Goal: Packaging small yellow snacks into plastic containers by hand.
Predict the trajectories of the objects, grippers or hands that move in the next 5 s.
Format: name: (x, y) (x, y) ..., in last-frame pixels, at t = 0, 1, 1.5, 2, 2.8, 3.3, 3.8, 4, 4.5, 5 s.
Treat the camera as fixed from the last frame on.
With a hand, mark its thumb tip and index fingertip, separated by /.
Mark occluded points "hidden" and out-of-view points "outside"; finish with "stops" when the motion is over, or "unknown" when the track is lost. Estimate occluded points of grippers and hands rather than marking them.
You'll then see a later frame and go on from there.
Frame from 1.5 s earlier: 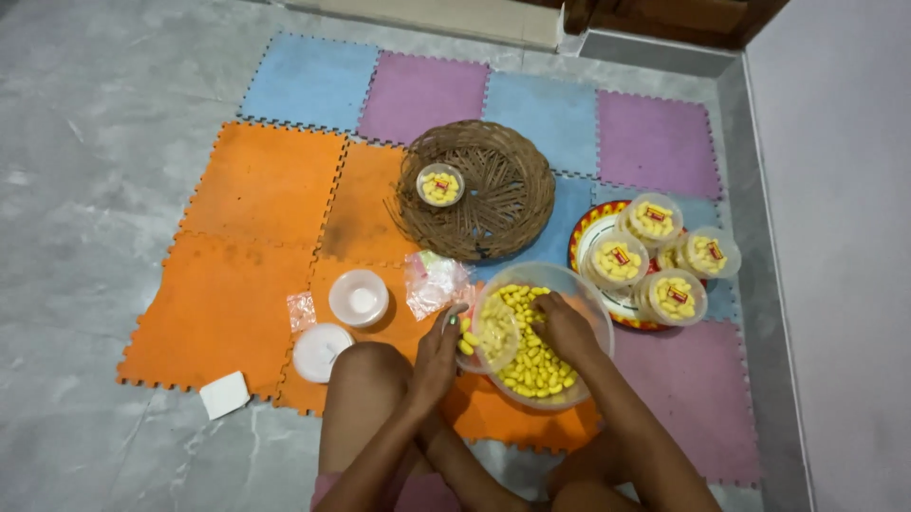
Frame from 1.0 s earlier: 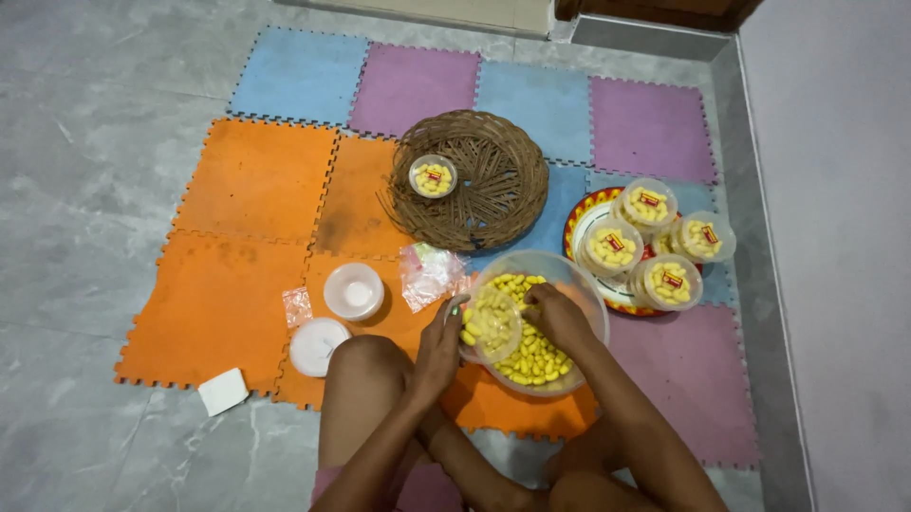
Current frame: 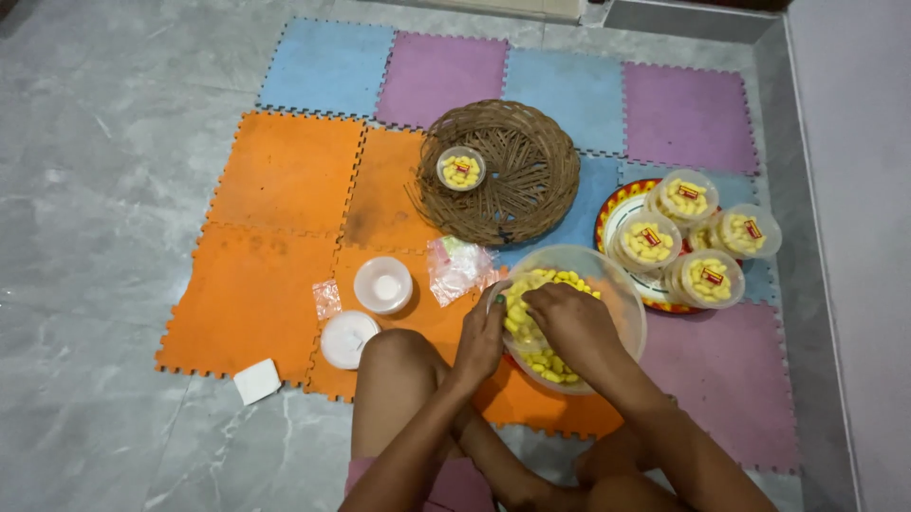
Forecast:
small clear plastic container: (524, 313) (507, 311) (491, 318) (481, 316) (498, 312) (508, 312) (512, 316) (512, 316) (503, 314) (486, 311)
small yellow snack: hidden hidden hidden hidden (564, 281) (507, 308) hidden hidden hidden hidden
left hand: (500, 302)/(514, 283) (478, 301)/(487, 284) (460, 310)/(468, 296) (447, 305)/(456, 292) (465, 300)/(478, 286) (479, 296)/(492, 280) (484, 302)/(497, 284) (484, 300)/(495, 284) (469, 302)/(482, 287) (447, 301)/(459, 288)
right hand: (528, 307)/(528, 300) (602, 275)/(596, 259) (542, 298)/(535, 291) (541, 315)/(530, 302) (557, 291)/(548, 272) (518, 311)/(512, 304) (518, 307)/(512, 300) (513, 314)/(506, 302) (575, 280)/(573, 257) (560, 301)/(550, 291)

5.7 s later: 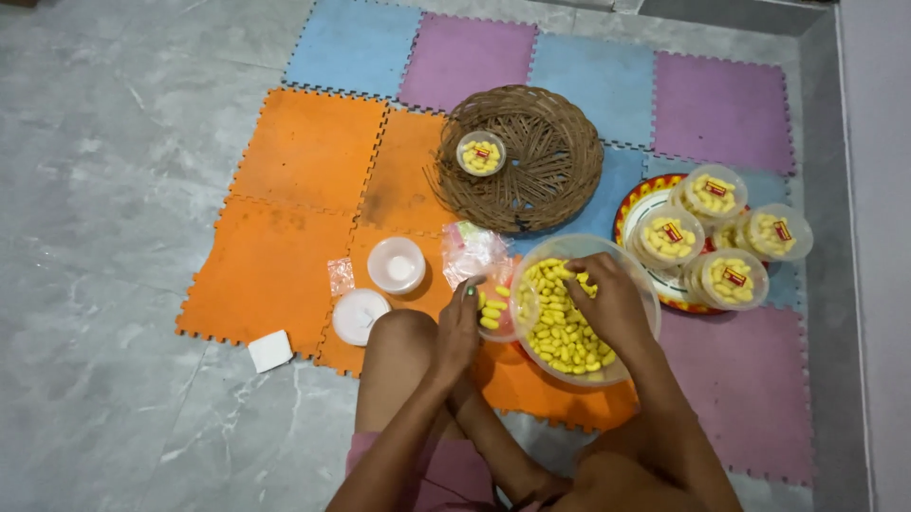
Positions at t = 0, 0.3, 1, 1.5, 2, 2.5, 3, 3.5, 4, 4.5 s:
small clear plastic container: (505, 304) (518, 306) (518, 305) (526, 305) (526, 305) (498, 299) (500, 302) (507, 302) (509, 306) (521, 306)
small yellow snack: (582, 279) (517, 295) hidden hidden hidden hidden hidden hidden hidden hidden
small yellow snack: hidden hidden hidden hidden hidden hidden hidden hidden (585, 286) (519, 298)
left hand: (470, 289)/(484, 277) (484, 290)/(497, 280) (482, 289)/(496, 277) (495, 293)/(505, 277) (493, 292)/(505, 278) (460, 286)/(474, 272) (464, 288)/(478, 276) (468, 292)/(482, 279) (475, 292)/(488, 278) (486, 291)/(499, 275)
right hand: (572, 282)/(567, 268) (524, 303)/(523, 292) (564, 280)/(554, 271) (546, 307)/(547, 309) (531, 300)/(539, 296) (584, 289)/(583, 275) (565, 314)/(555, 300) (568, 316)/(559, 306) (578, 296)/(569, 277) (536, 309)/(528, 299)

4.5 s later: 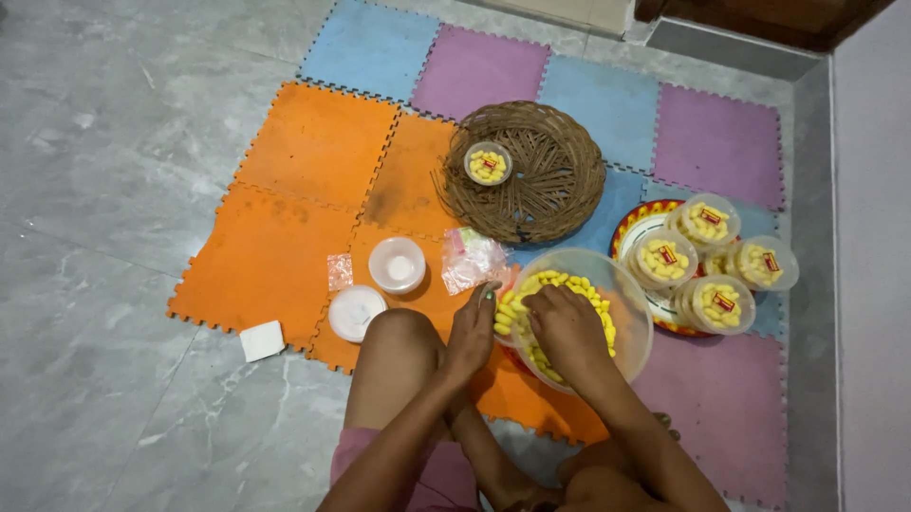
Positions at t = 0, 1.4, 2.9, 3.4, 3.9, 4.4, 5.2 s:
right hand: (535, 316)/(528, 305) (561, 335)/(554, 327) (525, 336)/(515, 334) (576, 311)/(559, 294) (566, 325)/(558, 317) (574, 322)/(566, 304) (536, 335)/(522, 336)

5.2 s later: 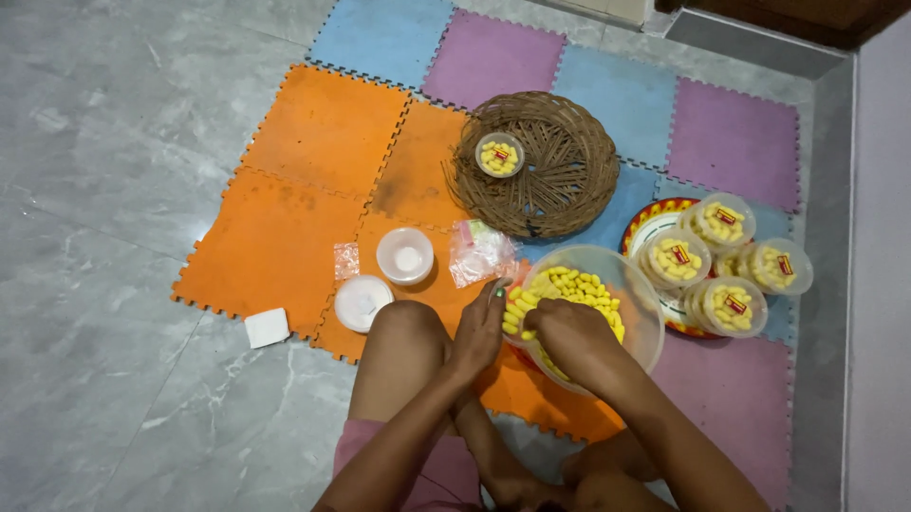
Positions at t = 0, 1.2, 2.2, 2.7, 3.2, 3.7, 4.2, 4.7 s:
right hand: (545, 334)/(530, 334) (603, 303)/(597, 284) (566, 319)/(568, 309) (548, 317)/(543, 310) (544, 321)/(548, 327) (543, 326)/(540, 330) (625, 293)/(622, 285) (594, 311)/(585, 299)

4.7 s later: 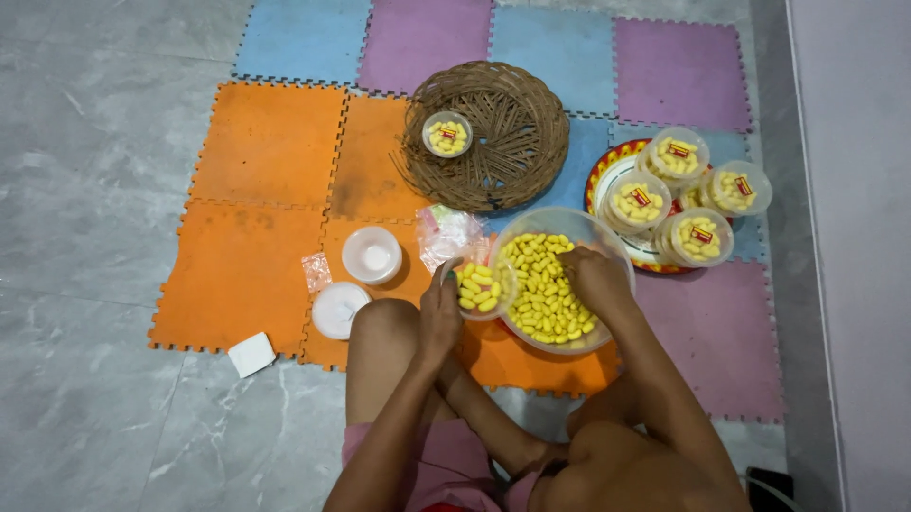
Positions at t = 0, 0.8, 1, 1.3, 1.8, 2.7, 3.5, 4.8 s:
small clear plastic container: (483, 284) (497, 295) (498, 296) (503, 296) (503, 296) (509, 296) (513, 299) (483, 290)
small yellow snack: hidden hidden hidden hidden hidden (552, 263) (516, 300) hidden
left hand: (454, 275)/(466, 255) (468, 284)/(480, 263) (469, 284)/(480, 262) (474, 284)/(485, 263) (472, 285)/(486, 266) (480, 284)/(492, 264) (482, 285)/(499, 267) (446, 276)/(462, 258)
right hand: (568, 271)/(558, 261) (566, 277)/(559, 264) (565, 277)/(559, 266) (563, 276)/(556, 264) (561, 281)/(557, 266) (562, 266)/(550, 256) (528, 306)/(523, 299) (544, 260)/(530, 244)

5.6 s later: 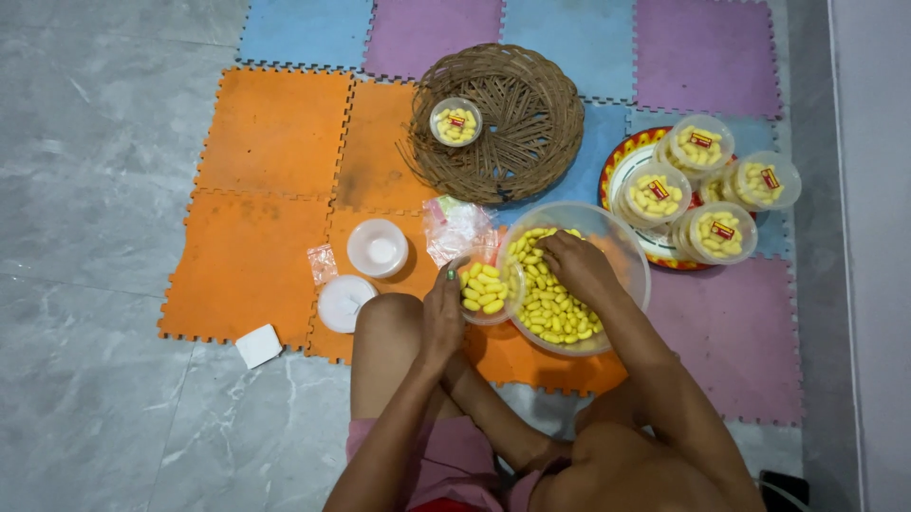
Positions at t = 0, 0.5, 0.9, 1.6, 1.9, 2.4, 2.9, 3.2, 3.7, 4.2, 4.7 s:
small yellow snack: hidden hidden (543, 244) (511, 297) (506, 306) hidden hidden hidden hidden hidden hidden
left hand: (452, 274)/(471, 255) (459, 275)/(477, 256) (466, 278)/(484, 258) (468, 273)/(490, 257) (466, 274)/(485, 255) (468, 272)/(489, 258) (448, 265)/(471, 251) (450, 268)/(471, 256) (457, 272)/(478, 254) (457, 271)/(478, 254) (464, 276)/(487, 259)
right hand: (547, 257)/(541, 248) (543, 256)/(545, 248) (545, 250)/(541, 236) (516, 306)/(505, 286) (514, 314)/(503, 299) (532, 304)/(521, 283) (591, 251)/(588, 228) (573, 280)/(561, 264) (566, 285)/(554, 268) (563, 283)/(554, 274) (559, 272)/(557, 258)

